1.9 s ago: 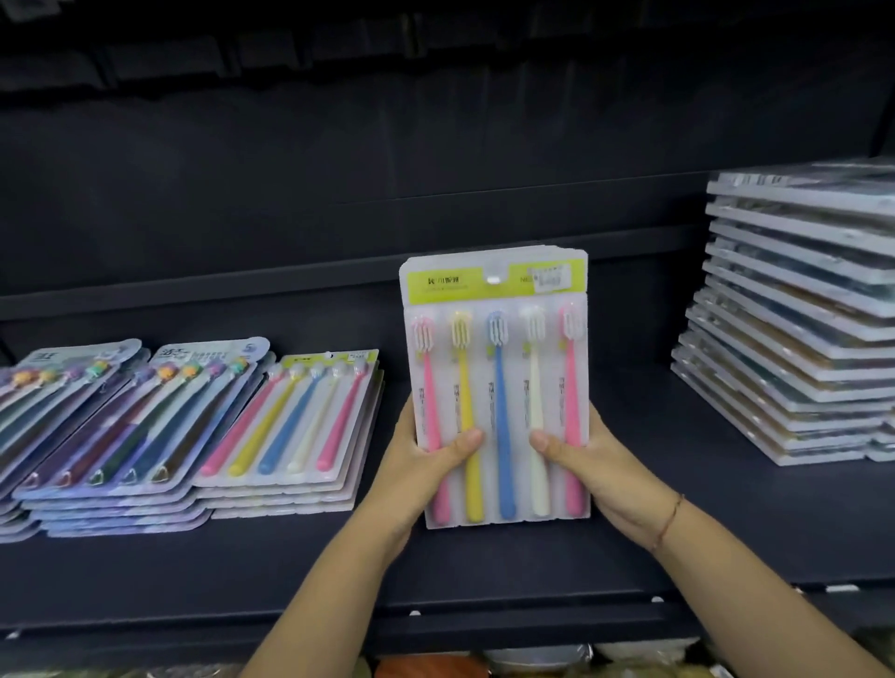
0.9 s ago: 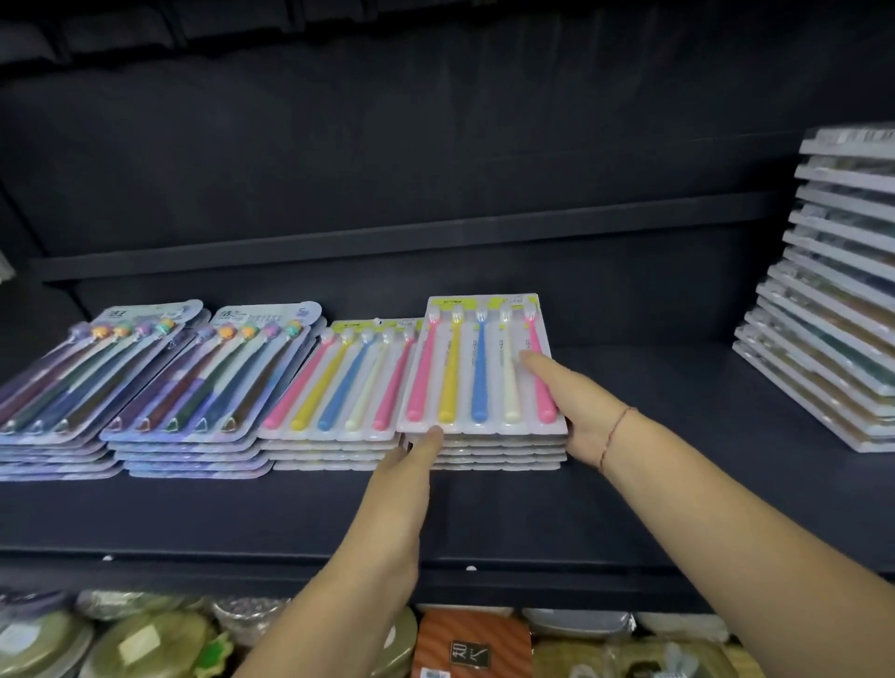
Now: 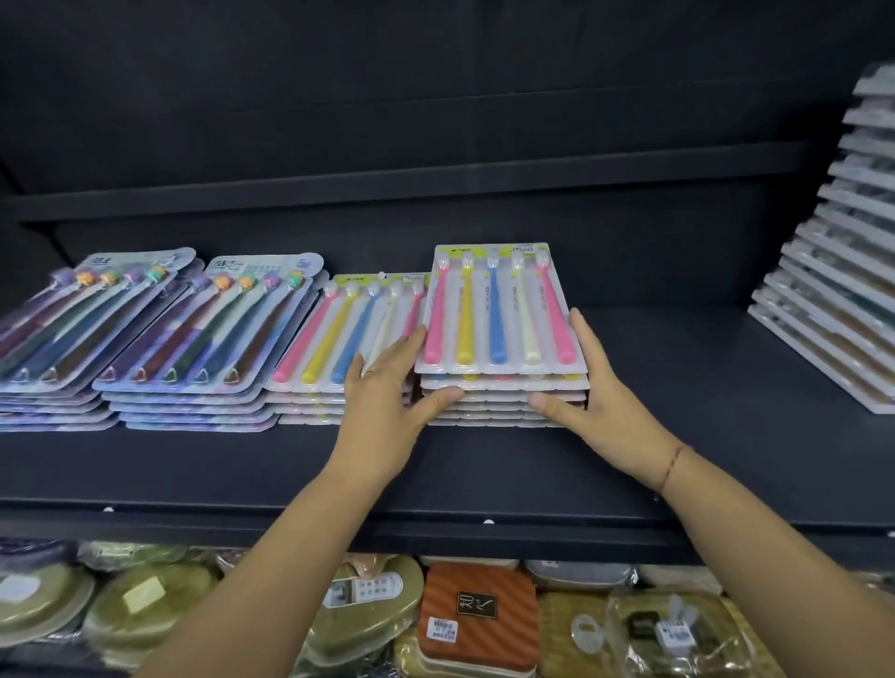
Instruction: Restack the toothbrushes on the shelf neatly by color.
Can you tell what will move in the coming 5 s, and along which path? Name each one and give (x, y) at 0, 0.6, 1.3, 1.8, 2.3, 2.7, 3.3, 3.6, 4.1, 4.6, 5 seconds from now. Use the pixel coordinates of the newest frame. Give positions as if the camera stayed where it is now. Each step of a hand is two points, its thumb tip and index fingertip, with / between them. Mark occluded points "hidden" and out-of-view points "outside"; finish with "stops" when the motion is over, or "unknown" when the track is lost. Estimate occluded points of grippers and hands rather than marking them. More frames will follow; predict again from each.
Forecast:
stack of yellow-topped toothbrush cards: (501, 356) (485, 355) (485, 355) (469, 334) (486, 337) (498, 338) stops
toothbrush card with two pink brushes: (496, 310) (486, 300) (342, 313) (358, 320) (370, 321) (362, 318) stops
left hand: (462, 388)/(425, 321) (444, 354)/(412, 298) (310, 372)/(275, 325) (327, 382)/(302, 322) (333, 378)/(313, 317) (465, 403)/(436, 327) (450, 393)/(437, 339) (430, 398)/(422, 342) (435, 397)/(426, 346) (445, 424)/(425, 339) (456, 414)/(429, 334)
right hand: (529, 396)/(570, 304) (540, 354)/(554, 289) (362, 364)/(388, 308) (461, 396)/(443, 331) (492, 413)/(484, 325) (536, 388)/(565, 329) (538, 397)/(567, 332) (538, 396)/(563, 330) (544, 398)/(558, 325) (529, 417)/(535, 347) (524, 405)/(535, 343)

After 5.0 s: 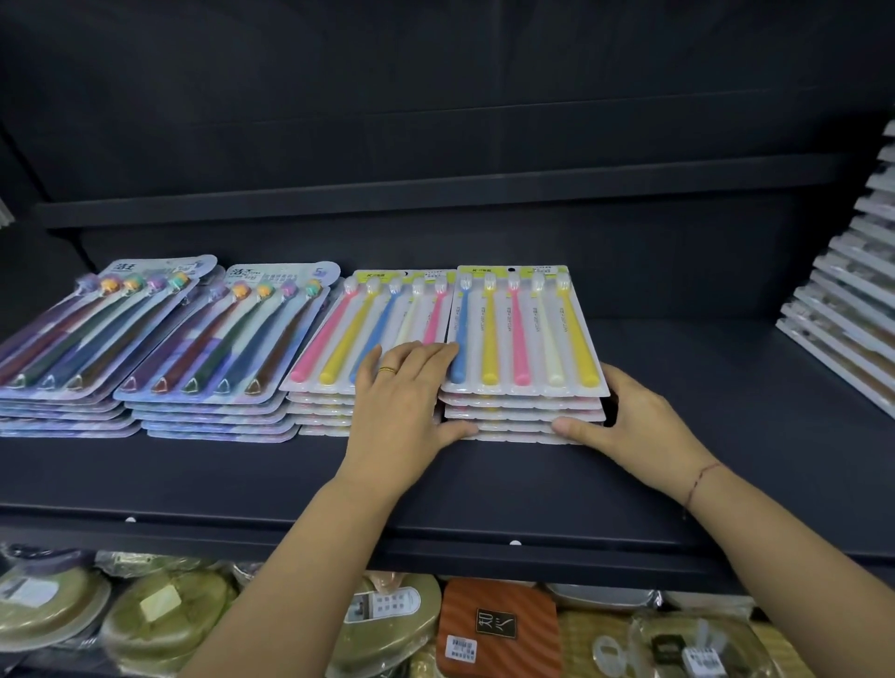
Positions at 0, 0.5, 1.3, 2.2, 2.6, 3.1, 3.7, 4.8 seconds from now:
left hand: (478, 429)/(452, 347) (465, 439)/(438, 337) (101, 408)/(116, 404) (115, 385)/(116, 391) (304, 291)/(275, 265) (861, 280)/(806, 239) outside outside
right hand: (550, 421)/(560, 357) (545, 441)/(590, 343) (215, 413)/(216, 338) (216, 397)/(252, 364) (373, 333)/(393, 266) outside outside outside

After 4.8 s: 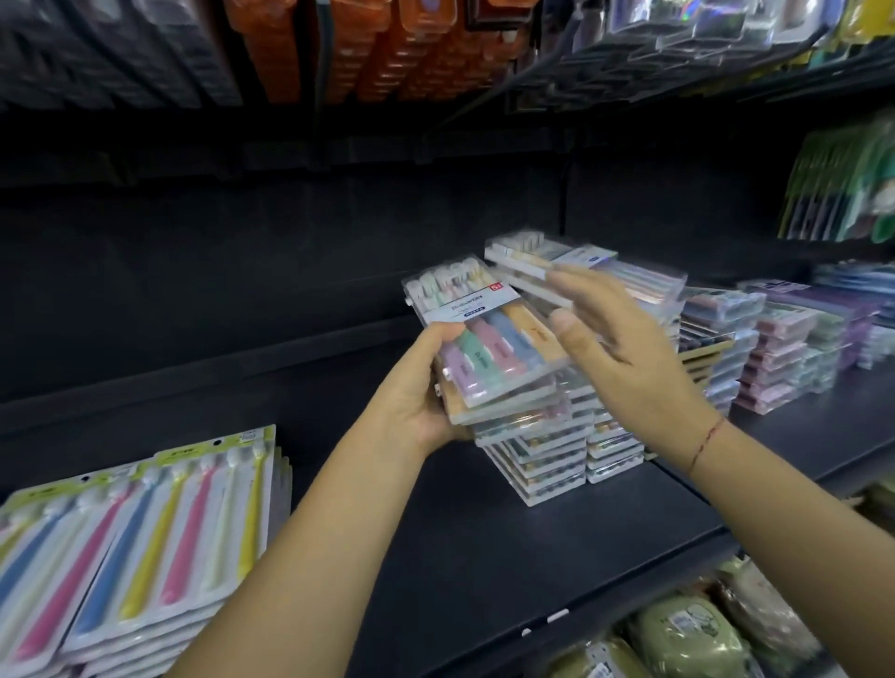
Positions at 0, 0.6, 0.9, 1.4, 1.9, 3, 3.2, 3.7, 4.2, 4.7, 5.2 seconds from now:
bunch of clear toothbrush boxes, purple-to-orange brushes on top: (485, 343) (408, 399) (412, 410) (401, 452) (400, 474) (329, 504) (312, 499) (303, 502) (307, 492) stops
bunch of clear toothbrush boxes, orange-to-green brushes on top: (538, 433) (538, 433) (538, 433) (538, 433) (538, 433) (538, 433) (538, 433) (538, 433) (538, 433) (545, 385) (511, 401)
left hand: (481, 332)/(485, 337) (410, 412)/(412, 390) (410, 428)/(419, 408) (403, 523)/(402, 435) (415, 466)/(388, 434) (284, 546)/(260, 489) (291, 564)/(262, 489) (295, 587)/(257, 482) (492, 352)/(498, 390) (551, 359)/(547, 399) (508, 390)/(506, 411)
right hand: (556, 312)/(538, 274) (502, 386)/(463, 390) (457, 412)/(426, 420) (431, 515)/(422, 413) (391, 499)/(395, 450) (339, 582)/(355, 464) (318, 571)/(335, 461) (316, 586)/(334, 483) (600, 318)/(601, 302) (579, 382)/(578, 415) (553, 376)/(519, 419)

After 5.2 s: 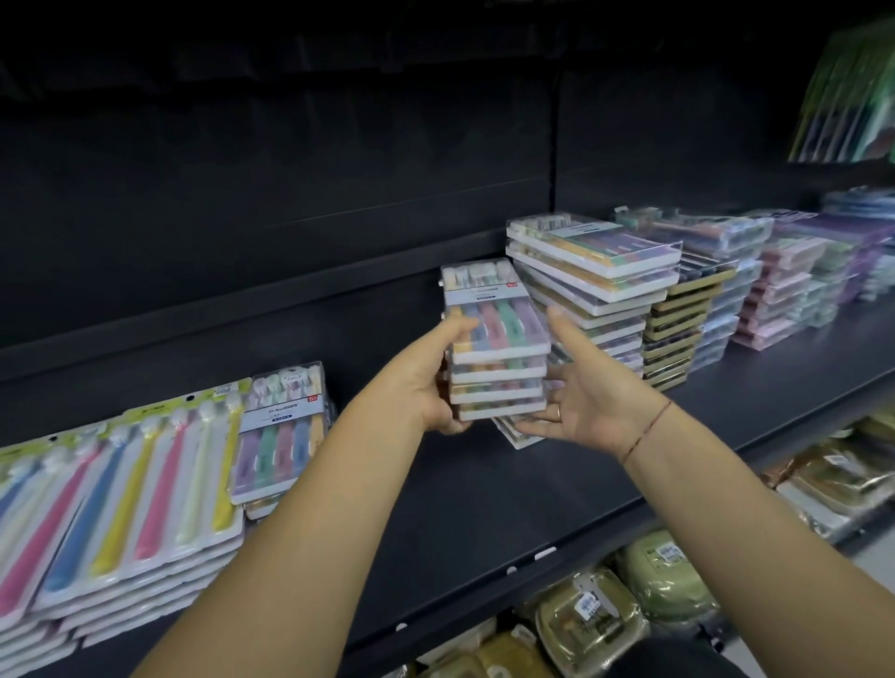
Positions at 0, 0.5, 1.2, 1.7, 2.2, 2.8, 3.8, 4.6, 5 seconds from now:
bunch of clear toothbrush boxes, orange-to-green brushes on top: (492, 338) (415, 404) (399, 404) (384, 421) (374, 424) (368, 438) stops
bunch of clear toothbrush boxes, green-to-purple brushes on top: (520, 426) (520, 426) (520, 426) (520, 426) (520, 426) (520, 426) (485, 385) (386, 347) (263, 399)
left hand: (492, 329)/(490, 352) (437, 479)/(405, 395) (290, 409)/(302, 396) (344, 462)/(302, 399) (381, 486)/(353, 388) (525, 420)/(505, 365) (481, 380)/(506, 399) (379, 333)/(390, 356) (239, 399)/(271, 410)
right hand: (540, 312)/(505, 361) (414, 465)/(433, 385) (390, 428)/(389, 423) (371, 396)/(372, 415) (394, 391)/(379, 408) (549, 427)/(570, 395) (515, 377)/(496, 379) (422, 343)/(402, 351) (294, 388)/(280, 394)

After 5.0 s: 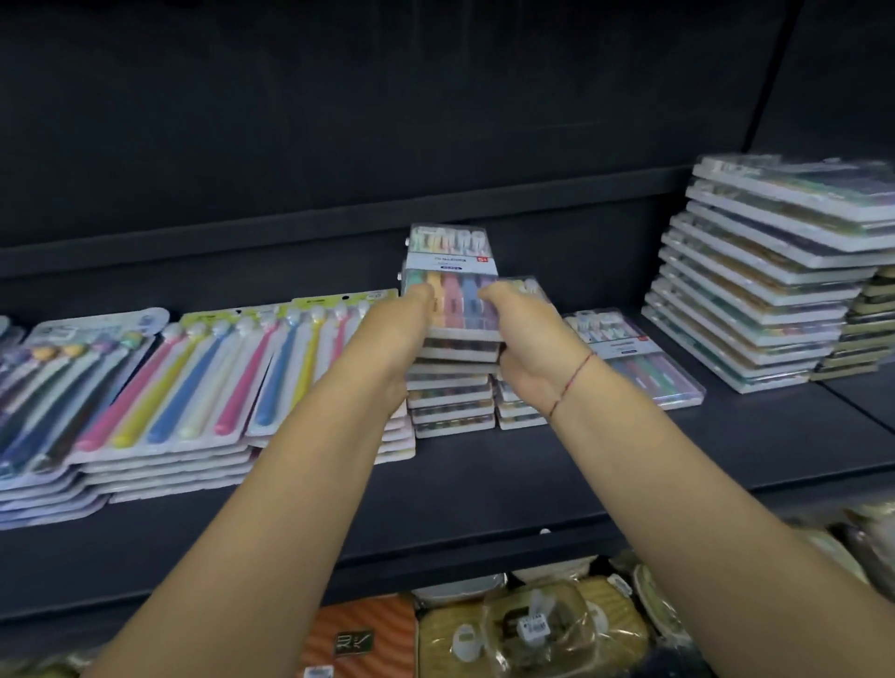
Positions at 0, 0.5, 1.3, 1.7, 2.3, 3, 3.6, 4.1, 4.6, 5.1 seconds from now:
bunch of clear toothbrush boxes, green-to-purple brushes on top: (452, 294) (438, 300) (448, 307) (443, 307) (441, 308) (469, 313) stops
clear box of pastel toothbrushes: (636, 359) (636, 359) (636, 359) (636, 359) (636, 359) (636, 359) (645, 349) (546, 310) (558, 333) (558, 333)
left hand: (428, 290)/(452, 307) (438, 316)/(401, 317) (443, 390)/(400, 338) (428, 369)/(405, 328) (427, 355)/(404, 313) (558, 378)/(539, 327) (598, 392)/(552, 340) (486, 305)/(473, 274) (790, 421)/(757, 364) outside
right hand: (470, 293)/(451, 298) (468, 309)/(494, 273) (477, 371)/(489, 327) (475, 358)/(480, 329) (478, 345)/(484, 299) (607, 339)/(642, 313) (639, 373)/(679, 350) (523, 346)/(564, 300) (759, 453)/(739, 410) outside

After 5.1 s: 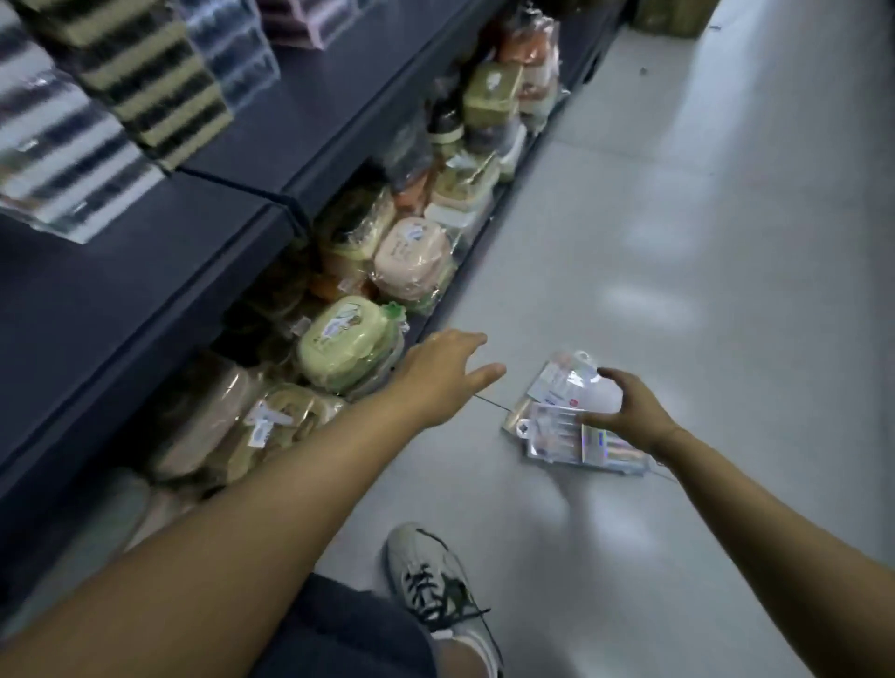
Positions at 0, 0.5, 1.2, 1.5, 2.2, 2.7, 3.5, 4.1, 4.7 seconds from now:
clear five-toothbrush box with hang tab: (587, 440) (585, 444) (534, 421) (508, 365) outside outside outside stops
clear five-toothbrush box with shiny label: (557, 391) (557, 391) (511, 390) (477, 330) outside hidden hidden outside outside
left hand: (499, 365)/(480, 333) (525, 402)/(502, 391) (524, 394)/(511, 413) (500, 369)/(491, 359) outside unknown
right hand: (577, 421)/(598, 378) (584, 420)/(646, 465) (533, 420)/(536, 421) (504, 365)/(513, 363) (135, 204)/(198, 236) outside unknown

